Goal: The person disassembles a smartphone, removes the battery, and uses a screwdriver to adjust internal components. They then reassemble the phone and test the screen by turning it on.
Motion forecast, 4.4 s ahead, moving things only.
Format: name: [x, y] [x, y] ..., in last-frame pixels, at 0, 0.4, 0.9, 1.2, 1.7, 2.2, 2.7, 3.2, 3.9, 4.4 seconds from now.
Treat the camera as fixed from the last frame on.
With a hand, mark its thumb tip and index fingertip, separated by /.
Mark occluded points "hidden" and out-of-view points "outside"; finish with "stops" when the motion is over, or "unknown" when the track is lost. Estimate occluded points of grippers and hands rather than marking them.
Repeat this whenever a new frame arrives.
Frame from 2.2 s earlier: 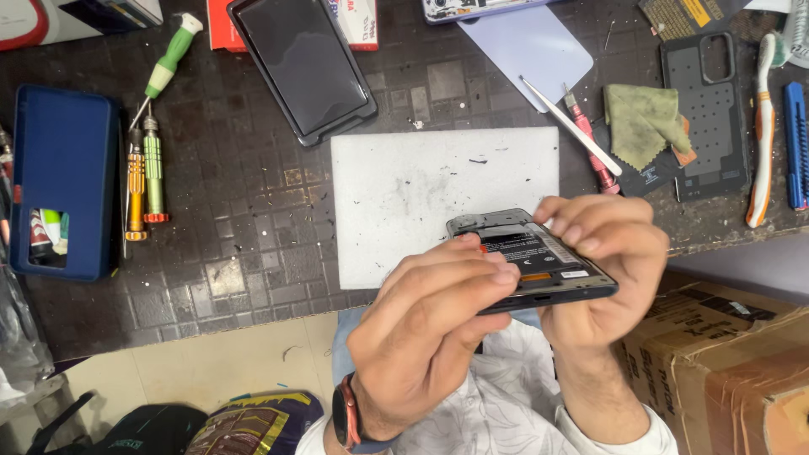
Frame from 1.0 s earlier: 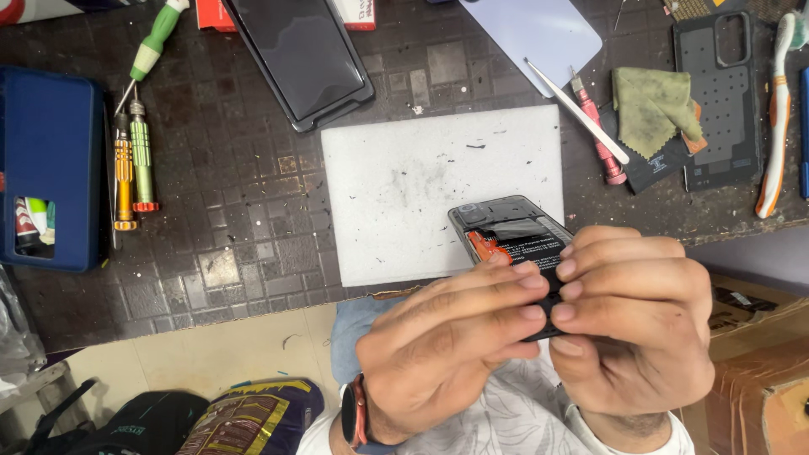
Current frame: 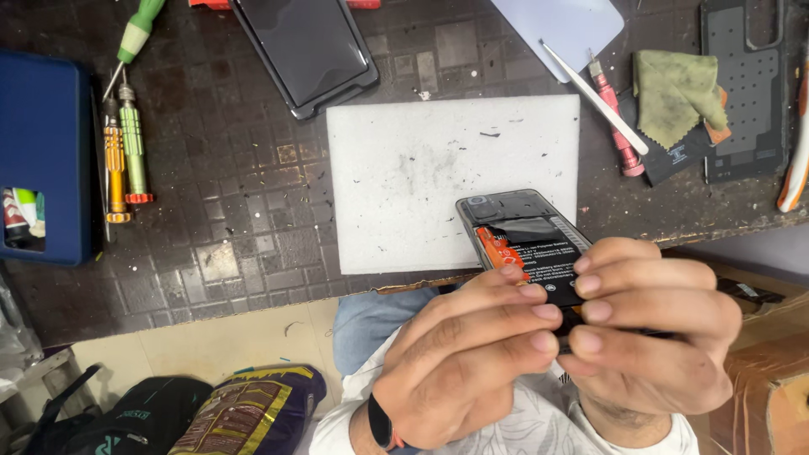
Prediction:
smartphone with exposed battery: [541, 263] [539, 263] [539, 259] [539, 265] [499, 310] [460, 280] [473, 321] [470, 315] [489, 328] [500, 360]
left hand: [533, 334]/[546, 337] [563, 348]/[545, 328] [581, 367]/[568, 347] [584, 378]/[573, 351] [392, 307]/[551, 220] [426, 289]/[420, 186] [463, 351]/[427, 257] [458, 342]/[415, 269] [491, 339]/[433, 294] [517, 400]/[454, 302]
right hand: [555, 361]/[592, 332] [614, 348]/[627, 310] [593, 361]/[614, 330] [578, 359]/[618, 339] [556, 415]/[586, 430] [534, 398]/[564, 343] [600, 395]/[618, 351] [590, 367]/[612, 325] [567, 336]/[598, 328] [549, 359]/[583, 341]

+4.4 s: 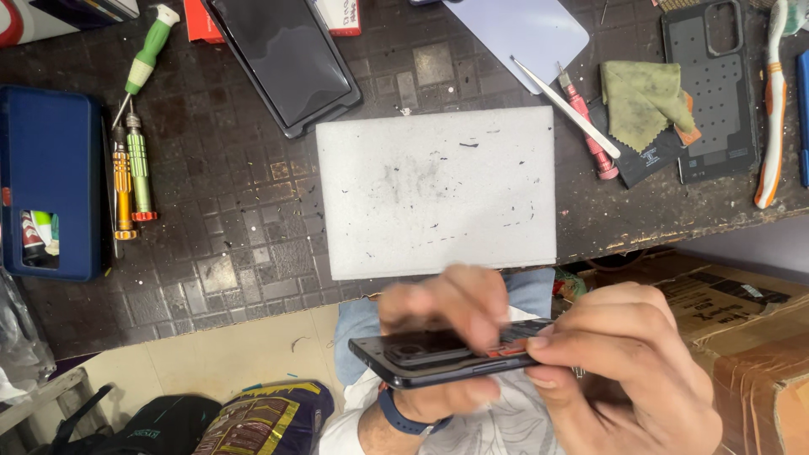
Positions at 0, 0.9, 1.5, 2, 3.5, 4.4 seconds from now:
smartphone with exposed battery: [474, 354] [479, 360] [473, 359] [468, 355] [513, 336] [426, 239]
left hand: [491, 391]/[429, 301] [494, 403]/[461, 365] [446, 408]/[425, 366] [430, 403]/[409, 365] [407, 319]/[290, 260] [442, 224]/[401, 147]
right hand: [522, 352]/[551, 333] [496, 363]/[529, 346] [488, 369]/[535, 344] [483, 369]/[519, 354] [559, 383]/[628, 364] [490, 337]/[487, 300]

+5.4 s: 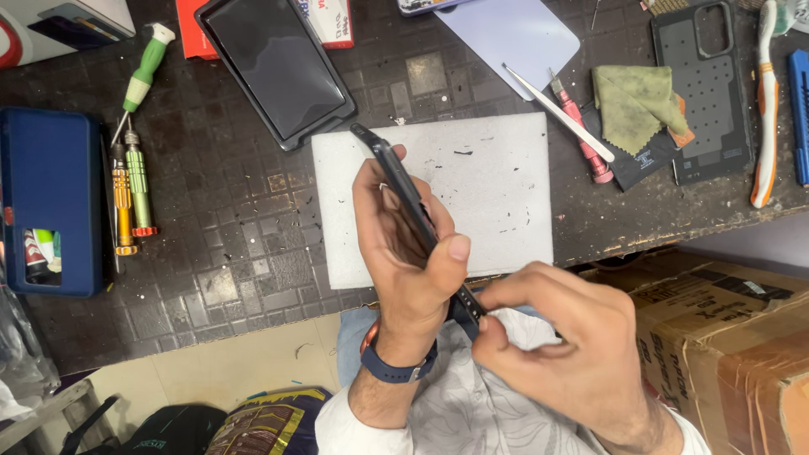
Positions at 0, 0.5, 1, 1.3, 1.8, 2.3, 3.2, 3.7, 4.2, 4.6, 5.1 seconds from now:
smartphone with exposed battery: [420, 230] [398, 243] [421, 265] [484, 268] [476, 250] [454, 245] [466, 277] [470, 293] [470, 296] [469, 298] [521, 285]
white foam pad: [434, 201] [434, 201] [434, 201] [434, 201] [434, 201] [434, 201] [434, 201] [434, 201] [434, 201] [434, 201] [423, 219]
left hand: [469, 231]/[401, 152] [384, 220]/[377, 181] [378, 234]/[413, 213] [399, 242]/[503, 212] [460, 334]/[426, 283] [487, 296]/[463, 274] [498, 389]/[475, 353] [477, 400]/[463, 373] [444, 390]/[440, 374] [436, 384]/[443, 371] [493, 359]/[460, 292]
right hand: [485, 326]/[489, 299] [483, 326]/[513, 302] [493, 329]/[524, 322] [544, 309]/[586, 311] [476, 299]/[531, 269] [479, 279]/[504, 260] [509, 358]/[543, 341] [517, 381]/[548, 371] [521, 387]/[547, 378] [525, 386]/[547, 380] [596, 319]/[651, 319]

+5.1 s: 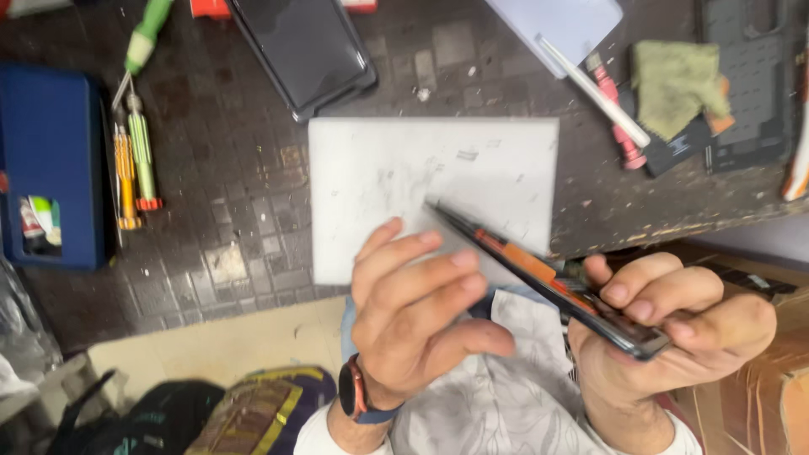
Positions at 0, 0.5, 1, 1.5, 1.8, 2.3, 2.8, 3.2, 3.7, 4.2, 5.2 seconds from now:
smartphone with exposed battery: [537, 276] [530, 330] [469, 243] [459, 233] [461, 231] [455, 233] [458, 231] [454, 230] [456, 232] stops
white foam pad: [434, 202] [420, 211] stops
left hand: [511, 354]/[478, 283] [510, 348]/[495, 308] [501, 262]/[512, 241] [482, 244]/[508, 223] [509, 244]/[508, 219] [461, 251]/[452, 233] [462, 244]/[447, 233] [464, 245]/[450, 234] [465, 247]/[451, 236] [474, 254]/[496, 226] [416, 246]/[385, 209]
right hand: [618, 315]/[675, 317] [602, 358]/[653, 336] [540, 255]/[570, 235] [529, 236]/[553, 229] [531, 236]/[553, 222] [493, 235]/[514, 231] [508, 241]/[538, 226] [511, 235]/[537, 230] [515, 247]/[540, 230] [514, 232]/[536, 224] [516, 241]/[540, 222]

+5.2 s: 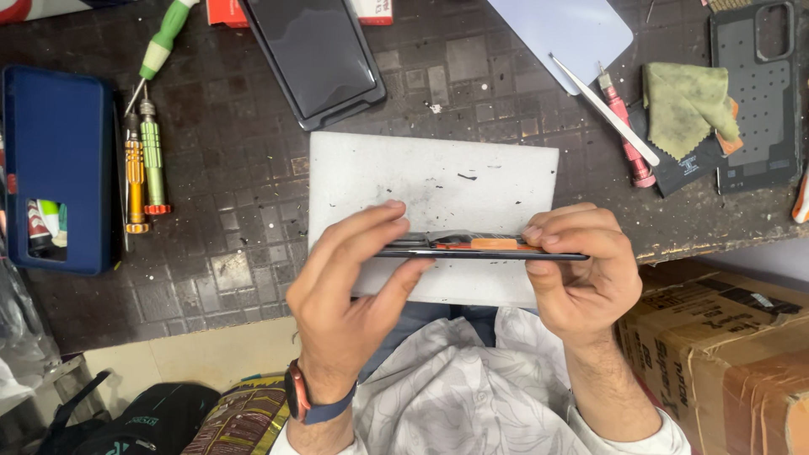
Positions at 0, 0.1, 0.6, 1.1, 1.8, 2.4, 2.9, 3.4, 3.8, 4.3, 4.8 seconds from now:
smartphone with exposed battery: [474, 246] [474, 248] [475, 246] [470, 299] [475, 317] [558, 284] [596, 304] [500, 255] [487, 228] [492, 236] [411, 286]
white foam pad: [431, 219] [431, 219] [431, 219] [431, 219] [431, 219] [441, 219] [458, 215] stops
left hand: [428, 261]/[399, 223] [418, 257]/[383, 217] [390, 254]/[377, 234] [513, 424]/[508, 433] [506, 381]/[425, 368] [412, 260]/[389, 237] [468, 296]/[457, 283] [382, 280]/[403, 251] [380, 260]/[391, 225] [480, 269]/[497, 235] [424, 302]/[401, 262]
right hand: [529, 258]/[554, 239] [530, 258]/[552, 242] [517, 245]/[548, 238] [473, 274]/[499, 247] [519, 334]/[567, 341] [668, 287]/[687, 284] [666, 278]/[688, 265] [577, 226]/[595, 234] [576, 238]/[570, 213] [575, 239]/[579, 233] [527, 338]/[580, 270]

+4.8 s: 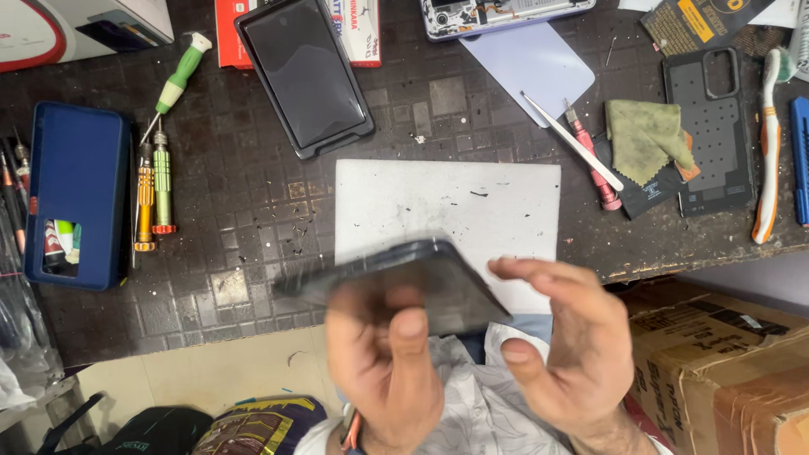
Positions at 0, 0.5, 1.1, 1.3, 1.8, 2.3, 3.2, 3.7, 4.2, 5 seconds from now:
smartphone with exposed battery: [398, 288] [470, 292] [481, 280] [479, 283] [476, 285] [476, 284] [472, 234] stops
silver tweezers: [574, 143] [574, 143] [574, 143] [574, 143] [574, 143] [574, 143] [574, 143] [574, 143] [583, 154] [585, 93]
pink-handled craft knife: [590, 158] [590, 158] [590, 158] [590, 158] [590, 158] [590, 158] [590, 158] [590, 158] [613, 170] [756, 109]
left hand: [410, 304]/[390, 270] [464, 315]/[464, 279] [433, 316]/[475, 268] [431, 317]/[474, 272] [451, 311]/[474, 275] [460, 339]/[455, 283] [456, 315]/[362, 283] [451, 322]/[349, 255] [455, 320]/[356, 254] [456, 322]/[365, 263]
right hand: [505, 338]/[548, 273] [526, 327]/[564, 300] [534, 319]/[552, 269] [533, 320]/[551, 271] [523, 353]/[539, 271] [514, 314]/[518, 263] [504, 282]/[481, 259] [583, 214]/[607, 207] [622, 202]/[650, 181] outside/[793, 126]

